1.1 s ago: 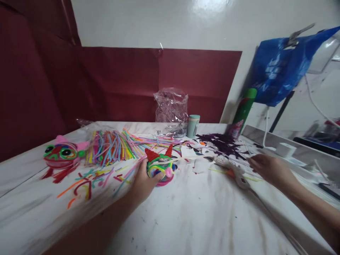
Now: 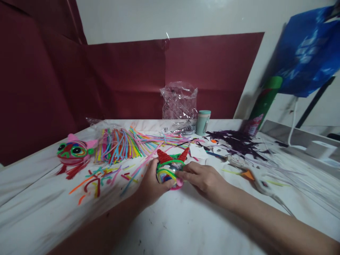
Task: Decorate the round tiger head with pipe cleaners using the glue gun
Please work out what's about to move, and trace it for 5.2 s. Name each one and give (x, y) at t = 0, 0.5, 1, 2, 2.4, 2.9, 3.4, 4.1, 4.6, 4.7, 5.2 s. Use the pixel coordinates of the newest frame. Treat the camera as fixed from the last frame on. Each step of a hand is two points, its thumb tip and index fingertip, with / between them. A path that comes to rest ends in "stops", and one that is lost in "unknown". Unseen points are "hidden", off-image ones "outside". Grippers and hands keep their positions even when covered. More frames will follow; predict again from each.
left hand: (174, 180)/(166, 162) (170, 174)/(167, 163) (170, 175)/(166, 166) (172, 178)/(167, 167) (173, 180)/(168, 167) (178, 180)/(169, 162) (178, 182)/(168, 160) (172, 171)/(170, 158) (175, 181)/(169, 162) (176, 181)/(169, 162) (175, 175)/(165, 162)
right hand: (188, 175)/(176, 176) (188, 179)/(176, 182) (188, 178)/(180, 182) (185, 173)/(185, 177) (186, 175)/(185, 178) (188, 175)/(188, 178) (188, 174)/(187, 177) (189, 176)/(189, 180) (190, 173)/(191, 177) stops

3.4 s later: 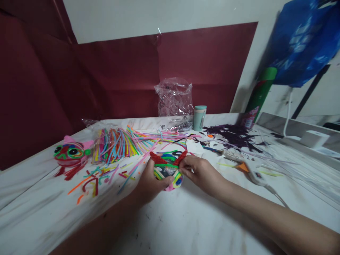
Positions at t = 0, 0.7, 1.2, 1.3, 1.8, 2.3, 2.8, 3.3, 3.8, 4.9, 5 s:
cream white pipe cleaner: hidden hidden hidden hidden (183, 167) (177, 170) hidden hidden hidden hidden hidden
left hand: (172, 178)/(163, 157) (166, 168)/(165, 155) (169, 177)/(164, 159) (170, 177)/(164, 159) (169, 171)/(160, 159) (169, 174)/(160, 160) (170, 178)/(159, 159) (171, 181)/(157, 159) (165, 169)/(154, 156) (167, 178)/(152, 154) (167, 179)/(149, 154)
right hand: (182, 169)/(181, 173) (183, 171)/(183, 175) (184, 168)/(185, 172) (183, 168)/(184, 172) (185, 169)/(183, 170) (180, 171)/(185, 174) (177, 172)/(185, 171) (175, 172)/(183, 174) (176, 169)/(182, 169) stops

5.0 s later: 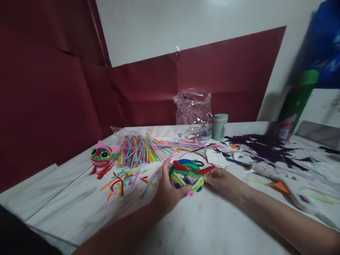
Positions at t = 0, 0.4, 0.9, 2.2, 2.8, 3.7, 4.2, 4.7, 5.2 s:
round tiger head with red ears: (187, 177) (189, 174) (190, 175) (191, 175) (188, 174) (185, 172) (184, 172) (181, 169) (175, 167)
cream white pipe cleaner: hidden hidden (203, 173) (204, 176) hidden hidden (168, 143) (170, 145) (225, 193)
left hand: (190, 187)/(171, 160) (183, 179)/(176, 166) (186, 179)/(175, 163) (192, 179)/(176, 159) (196, 183)/(174, 158) unknown
right hand: (202, 177)/(205, 184) (204, 172)/(207, 176) (205, 173)/(208, 177) (207, 177)/(212, 182) (209, 185)/(211, 187) (226, 138)/(224, 141) (332, 157)/(333, 165) (288, 174)/(294, 177) (291, 184)/(305, 194)

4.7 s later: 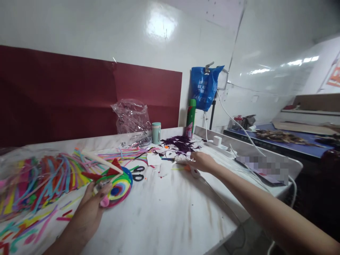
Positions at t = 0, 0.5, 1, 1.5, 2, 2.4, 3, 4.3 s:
round tiger head with red ears: (116, 186) (108, 186) (114, 189) (105, 186) (105, 184) (100, 186) (101, 184) (112, 190)
cream white pipe cleaner: (102, 161) (154, 192) (165, 213) (159, 207) (153, 220) (159, 218) outside (138, 182)
left hand: (111, 185)/(103, 179) (114, 189)/(98, 176) (119, 194)/(102, 178) (115, 192)/(91, 178) (115, 193)/(84, 173) (114, 196)/(76, 175) (80, 188)/(89, 173) (106, 192)/(98, 172)
right hand: (188, 162)/(191, 163) (191, 168)/(196, 171) (133, 187)/(133, 183) (151, 181)/(151, 179) (171, 188)/(171, 190) (169, 191)/(168, 193) (146, 189)/(144, 195) (123, 183)/(123, 192)

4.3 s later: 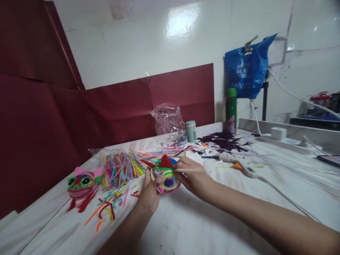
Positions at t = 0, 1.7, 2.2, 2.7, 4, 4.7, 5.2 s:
round tiger head with red ears: (166, 175) hidden (157, 169) (158, 171) (167, 176) stops
black-handled scissors: (179, 168) (179, 168) (179, 170) (193, 160) (184, 172) (185, 172) (186, 174)
cream white pipe cleaner: (187, 170) hidden (135, 162) (140, 155) (158, 164) (166, 146) (168, 147)
right hand: (175, 169)/(176, 177) (240, 152)/(241, 156) (182, 170)/(178, 171) (196, 162)/(190, 157) (187, 172)/(180, 167) (190, 170)/(181, 168) (191, 174)/(181, 172)

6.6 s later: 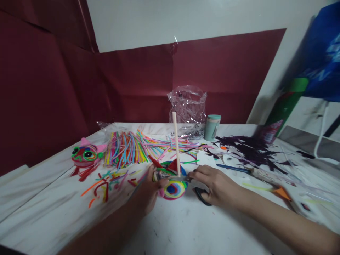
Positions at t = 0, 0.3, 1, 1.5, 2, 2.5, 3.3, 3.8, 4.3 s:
cream white pipe cleaner: (177, 144) (171, 144) (188, 145) (182, 145) (194, 147) (180, 144) (177, 144) (176, 145) (167, 143)
right hand: (201, 188)/(187, 179) (201, 190)/(187, 180) (202, 191)/(189, 182) (203, 192)/(187, 181) (201, 191)/(188, 181) (201, 192)/(187, 182) (202, 193)/(189, 182) (202, 195)/(188, 187) (201, 188)/(189, 180)

